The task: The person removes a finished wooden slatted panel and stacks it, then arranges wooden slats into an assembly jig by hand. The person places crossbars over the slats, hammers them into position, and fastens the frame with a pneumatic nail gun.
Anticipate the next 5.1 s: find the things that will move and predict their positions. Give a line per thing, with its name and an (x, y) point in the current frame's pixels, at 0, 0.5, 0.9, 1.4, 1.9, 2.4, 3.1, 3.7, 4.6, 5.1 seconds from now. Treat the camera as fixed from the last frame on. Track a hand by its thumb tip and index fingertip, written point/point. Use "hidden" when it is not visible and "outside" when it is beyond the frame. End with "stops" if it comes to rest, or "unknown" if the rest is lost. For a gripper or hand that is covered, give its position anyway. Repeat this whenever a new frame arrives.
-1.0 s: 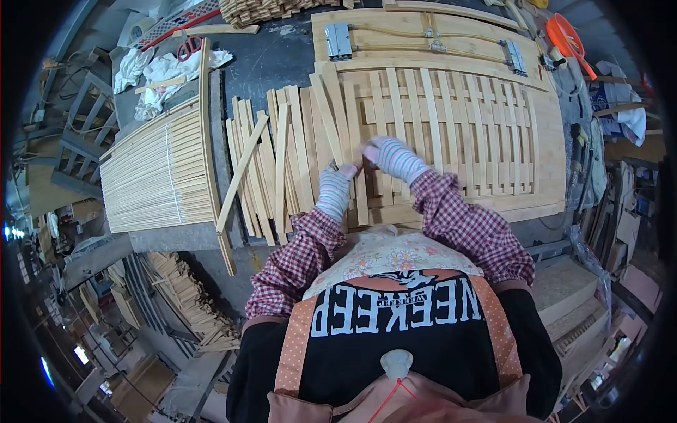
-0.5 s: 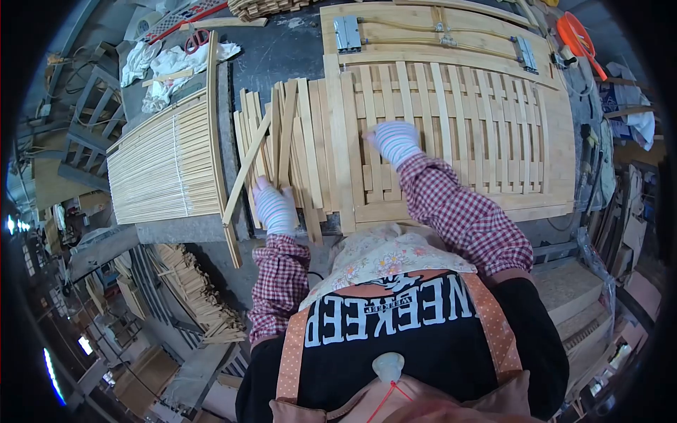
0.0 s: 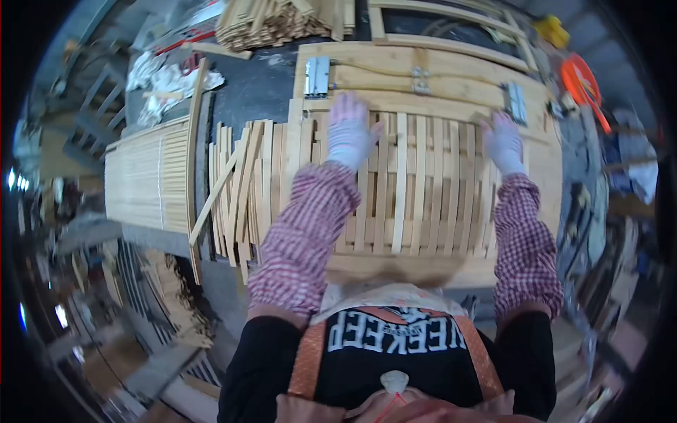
wooden frame with crossbars: (450, 19) (450, 19) (463, 18) (488, 172) (443, 202) (469, 197) (474, 194) (442, 201) (415, 201) (400, 204)
claw hammer: hidden (578, 245) (578, 245) (578, 245) (578, 245) (578, 245) hidden hidden (501, 89) (424, 55)
left hand: (377, 124)/(362, 105) (410, 68)/(397, 45) (448, 19)/(439, 8) (452, 158)/(457, 149) (413, 208)/(415, 195) (466, 200)/(456, 180) (481, 174)/(475, 147) (467, 178)/(465, 162) (462, 186)/(450, 192) (467, 196)/(458, 194)
right hand: (484, 124)/(492, 113) (516, 142)/(516, 123) (550, 170)/(548, 162) (546, 191)/(552, 167) (498, 217)/(505, 197) (521, 205)/(521, 185) (571, 105)/(577, 97) (593, 233)/(598, 237) (508, 104)/(511, 113) (423, 60)/(433, 73)

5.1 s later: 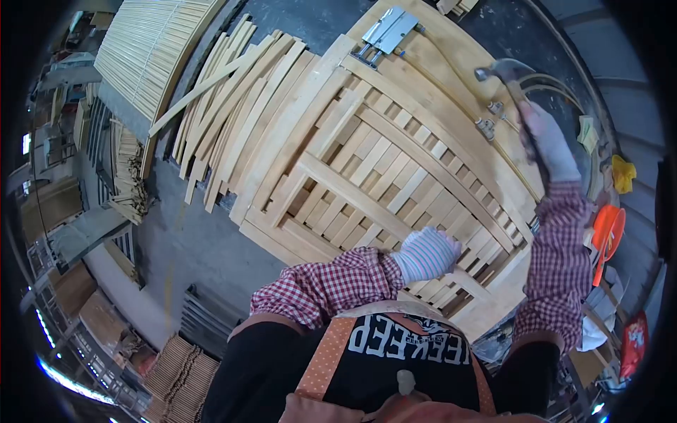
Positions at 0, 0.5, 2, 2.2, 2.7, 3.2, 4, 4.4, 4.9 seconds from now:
wooden frame with crossbars: (383, 217) (393, 226) (560, 85) stops
claw hammer: (520, 104) (471, 124) (459, 344) (471, 383) (462, 360) (534, 292) (521, 334) stops
green pneumatic nail gun: (522, 318) (522, 318) (522, 318) (522, 318) (522, 318) (522, 318) (531, 319) (505, 378) (444, 386)
left hand: (450, 259)/(443, 250) (420, 245)/(418, 229) (328, 240)/(322, 215) (327, 240)/(324, 217) (321, 247)/(306, 227) (262, 329)/(244, 322) (442, 332)/(455, 317) (457, 381)/(484, 360) (401, 393)/(422, 373)
right hand: (521, 112)/(518, 132) (481, 131)/(483, 141) (464, 349)/(455, 353) (464, 364)/(455, 366) (469, 366)/(462, 368) (532, 294)/(526, 294) (519, 328)/(527, 327) (490, 392)/(495, 381) (431, 391)/(431, 379)

